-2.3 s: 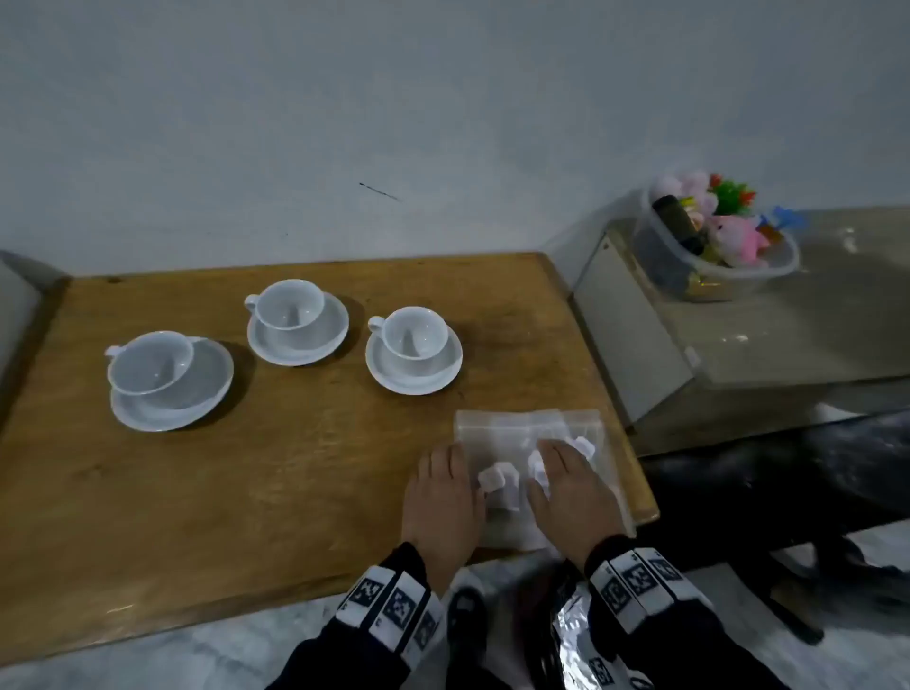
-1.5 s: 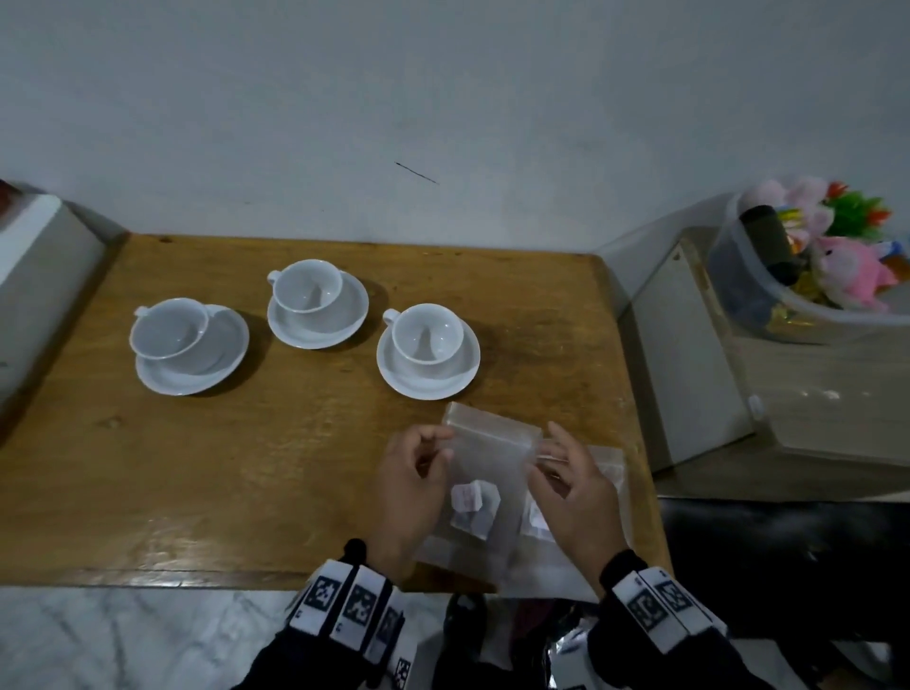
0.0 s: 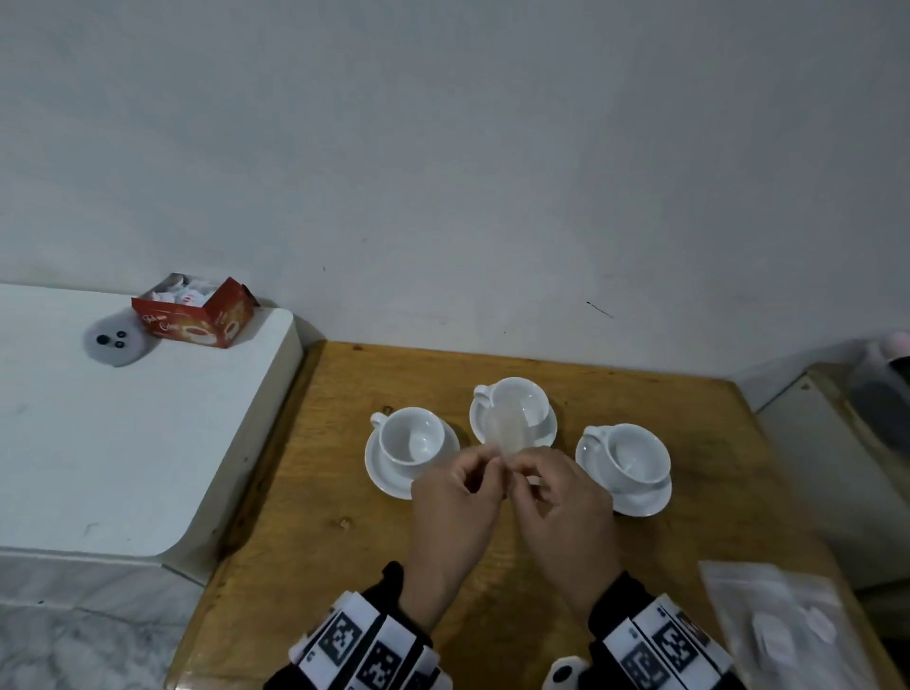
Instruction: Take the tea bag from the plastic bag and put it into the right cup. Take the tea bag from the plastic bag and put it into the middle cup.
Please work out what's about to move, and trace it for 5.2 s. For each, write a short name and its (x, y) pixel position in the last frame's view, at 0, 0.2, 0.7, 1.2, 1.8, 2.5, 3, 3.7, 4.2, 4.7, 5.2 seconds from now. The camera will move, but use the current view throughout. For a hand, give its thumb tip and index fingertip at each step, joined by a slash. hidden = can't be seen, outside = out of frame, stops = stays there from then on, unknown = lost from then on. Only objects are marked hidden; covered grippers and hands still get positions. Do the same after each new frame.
clear plastic zip bag: (506, 431) (519, 429) (527, 459) (529, 467) (475, 484) (513, 538) (523, 562) (524, 595) stops
white tea bag with tag: hidden hidden hidden hidden hidden (590, 487) (662, 437) hidden hidden (633, 454) (633, 454)
left hand: (502, 456)/(516, 446) (525, 452)/(534, 440) (588, 504)/(548, 405) (558, 512)/(539, 423) (530, 499)/(521, 461) (570, 552)/(511, 499) (579, 565)/(519, 515) unknown
right hand: (509, 475)/(502, 465) (531, 464)/(515, 452) (558, 459)/(553, 445) (579, 449)/(568, 436) (559, 471)/(539, 467) (587, 479)/(591, 472) (672, 421)/(676, 423) unknown

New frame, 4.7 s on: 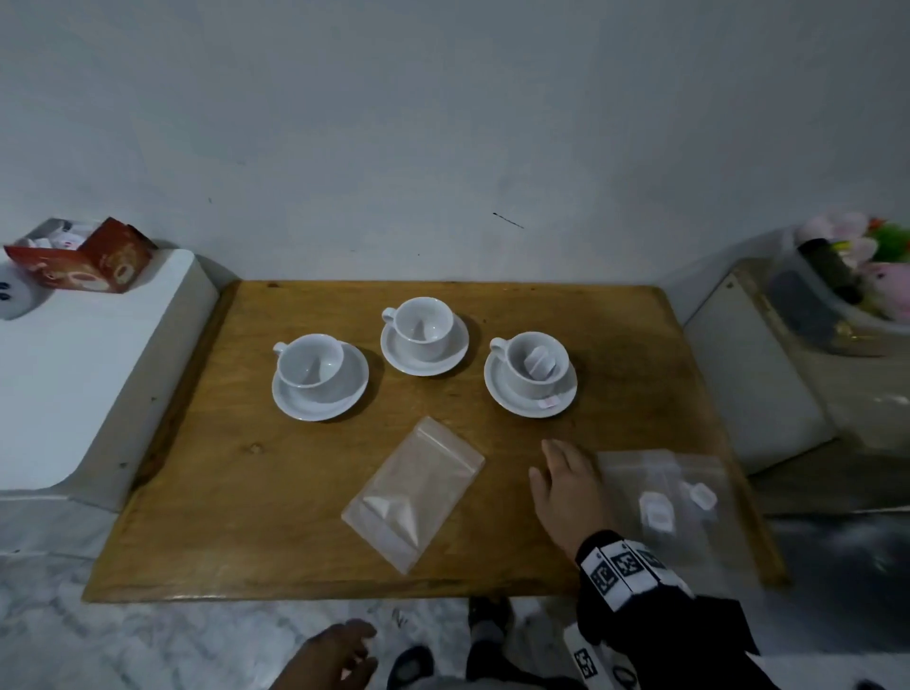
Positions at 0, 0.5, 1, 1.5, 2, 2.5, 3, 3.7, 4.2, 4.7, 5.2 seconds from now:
clear plastic zip bag: (647, 519) (647, 519) (647, 519) (643, 518) (621, 484) (452, 372) (386, 380) (402, 361) (391, 356) (419, 389) (416, 405)
white tea bag with tag: (655, 512) (655, 512) (655, 512) (656, 512) (637, 489) hidden hidden hidden hidden hidden hidden

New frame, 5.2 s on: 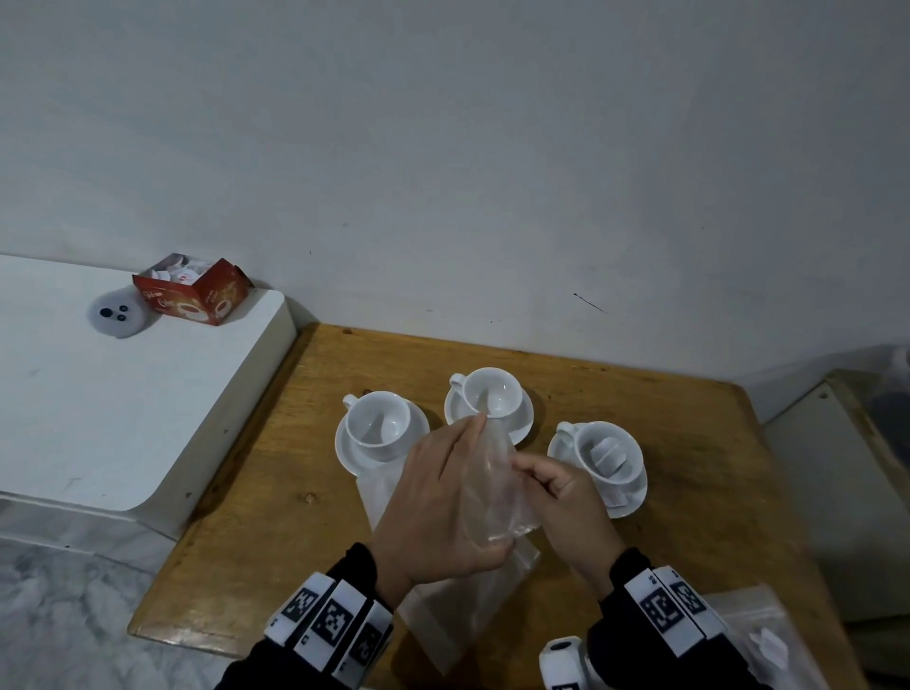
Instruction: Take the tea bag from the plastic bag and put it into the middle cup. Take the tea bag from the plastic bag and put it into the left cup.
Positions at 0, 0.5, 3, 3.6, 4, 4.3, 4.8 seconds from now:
clear plastic zip bag: (481, 487) (471, 474) (447, 593) stops
left hand: (522, 539)/(487, 420) (501, 517)/(472, 422) unknown
right hand: (512, 471)/(490, 455) (500, 466)/(499, 438) unknown

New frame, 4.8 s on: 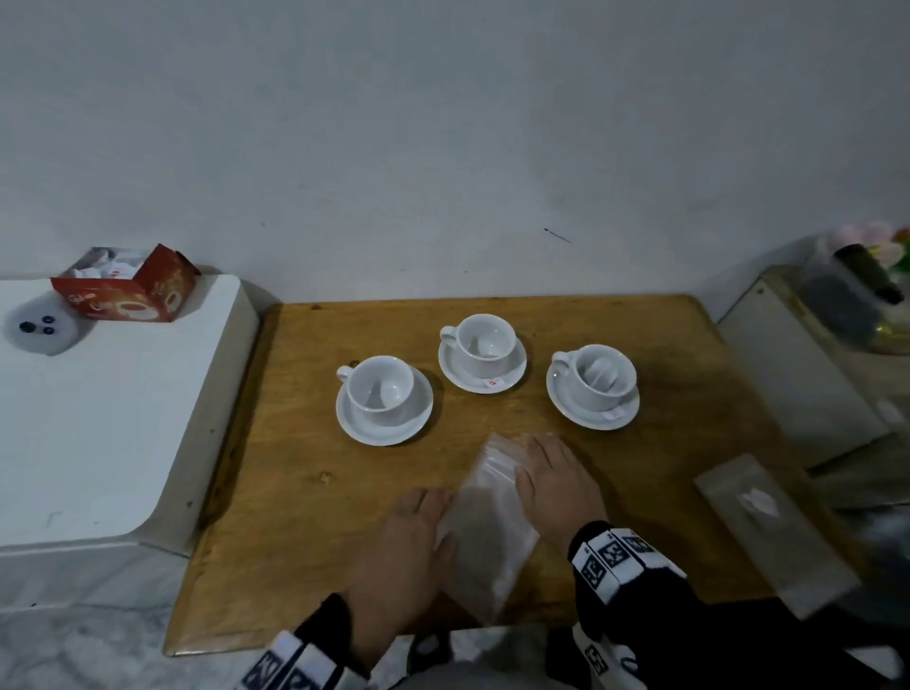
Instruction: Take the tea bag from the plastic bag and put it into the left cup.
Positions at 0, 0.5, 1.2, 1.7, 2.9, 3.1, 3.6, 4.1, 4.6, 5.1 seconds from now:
clear plastic zip bag: (775, 534) (775, 534) (775, 534) (769, 540) (554, 361) (511, 358) (477, 363) (503, 379) (477, 437) (466, 444)
left hand: (458, 524)/(457, 482) (632, 503)/(616, 466) (743, 486)/(712, 451) (733, 481)/(715, 448) (544, 384)/(549, 369) (505, 383)/(505, 368) (464, 390)/(475, 374) (484, 396)/(487, 391) (509, 509)/(478, 362) (480, 487)/(472, 400)
right hand: (518, 461)/(527, 427) (648, 503)/(642, 499) (782, 515)/(764, 498) (764, 508)/(762, 485) (555, 400)/(541, 379) (508, 406)/(500, 378) (472, 408)/(467, 384) (508, 406)/(498, 396) (502, 441)/(488, 433) (522, 417)/(512, 391)

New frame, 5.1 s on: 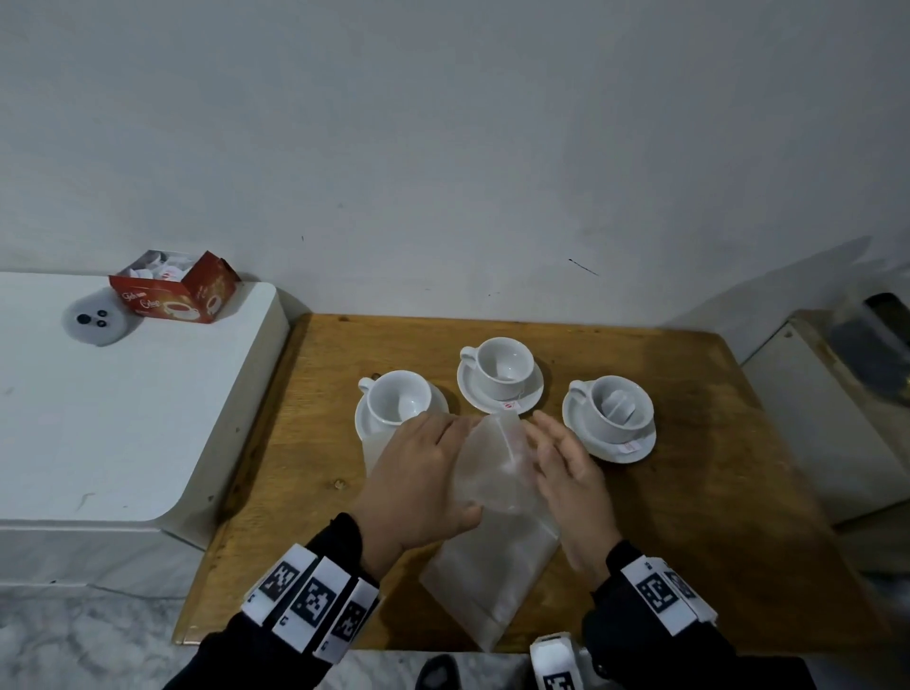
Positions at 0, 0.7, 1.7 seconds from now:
clear plastic zip bag: (476, 462) (452, 463) (518, 507)
left hand: (487, 506)/(485, 420) (480, 491)/(473, 455) (548, 478)/(518, 443)
right hand: (533, 441)/(525, 415) (514, 470)/(495, 471) (564, 446)/(563, 438)

